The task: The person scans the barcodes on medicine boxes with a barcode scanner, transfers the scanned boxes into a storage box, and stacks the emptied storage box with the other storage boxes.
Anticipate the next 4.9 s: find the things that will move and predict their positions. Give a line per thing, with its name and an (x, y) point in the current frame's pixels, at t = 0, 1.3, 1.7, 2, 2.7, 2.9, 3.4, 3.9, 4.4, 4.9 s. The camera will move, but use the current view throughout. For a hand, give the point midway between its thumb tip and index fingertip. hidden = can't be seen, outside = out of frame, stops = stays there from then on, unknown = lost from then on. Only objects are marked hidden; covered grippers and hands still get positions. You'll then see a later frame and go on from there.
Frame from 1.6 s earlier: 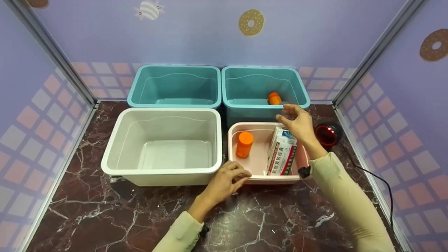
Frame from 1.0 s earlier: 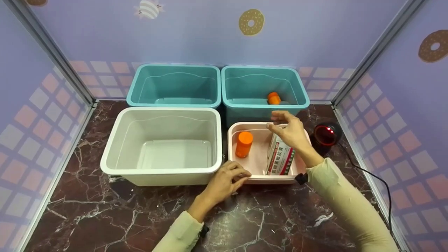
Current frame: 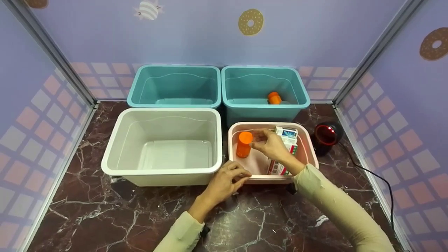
orange medicine bottle: (244, 144) (245, 148) (245, 149) (245, 150) (246, 153) (245, 153) (245, 154) (247, 153) (250, 152) (255, 145)
right hand: (249, 136) (252, 141) (252, 140) (250, 142) (249, 143) (247, 145) (246, 148) (247, 147) (251, 143) (257, 138)

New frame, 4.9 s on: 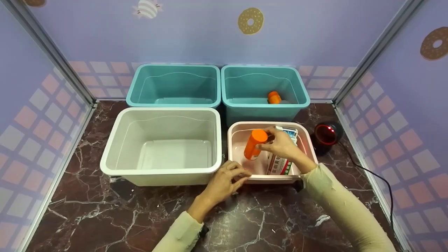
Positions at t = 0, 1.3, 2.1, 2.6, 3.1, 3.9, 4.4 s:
orange medicine bottle: (255, 144) (283, 132) (305, 126) (317, 125) (327, 128) (330, 134) (330, 136)
right hand: (257, 138) (285, 123) (307, 118) (321, 117) (330, 118) (335, 125) (334, 129)

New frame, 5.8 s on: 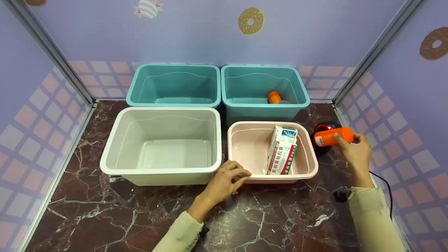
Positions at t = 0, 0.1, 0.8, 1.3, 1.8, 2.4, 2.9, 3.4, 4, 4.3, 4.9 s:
orange medicine bottle: (333, 137) (333, 137) (329, 138) (327, 138) (327, 138) (326, 137) stops
right hand: (340, 132) (340, 132) (334, 131) (331, 131) (329, 129) stops

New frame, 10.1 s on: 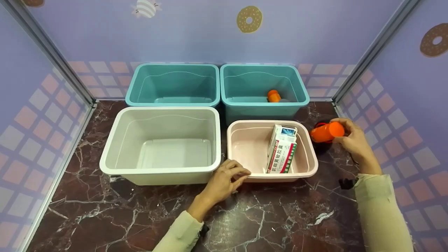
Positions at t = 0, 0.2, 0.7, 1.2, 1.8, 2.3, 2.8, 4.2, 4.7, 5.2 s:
orange medicine bottle: (327, 132) (328, 132) (327, 128) (327, 122) (322, 113) (316, 104) (312, 97) (295, 91) (290, 93) (288, 94)
right hand: (329, 129) (330, 128) (328, 123) (328, 116) (325, 107) (320, 99) (316, 91) (298, 87) (293, 88) (291, 91)

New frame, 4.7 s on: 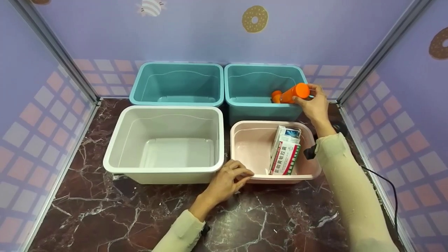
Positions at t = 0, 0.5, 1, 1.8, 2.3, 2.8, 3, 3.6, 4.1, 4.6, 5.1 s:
orange medicine bottle: (295, 94) (293, 95) (292, 95) (253, 101) stops
right hand: (298, 90) (296, 92) (296, 92) (298, 96) (299, 99) (302, 104) (302, 106) (301, 113) (299, 120) (298, 129) (295, 136)

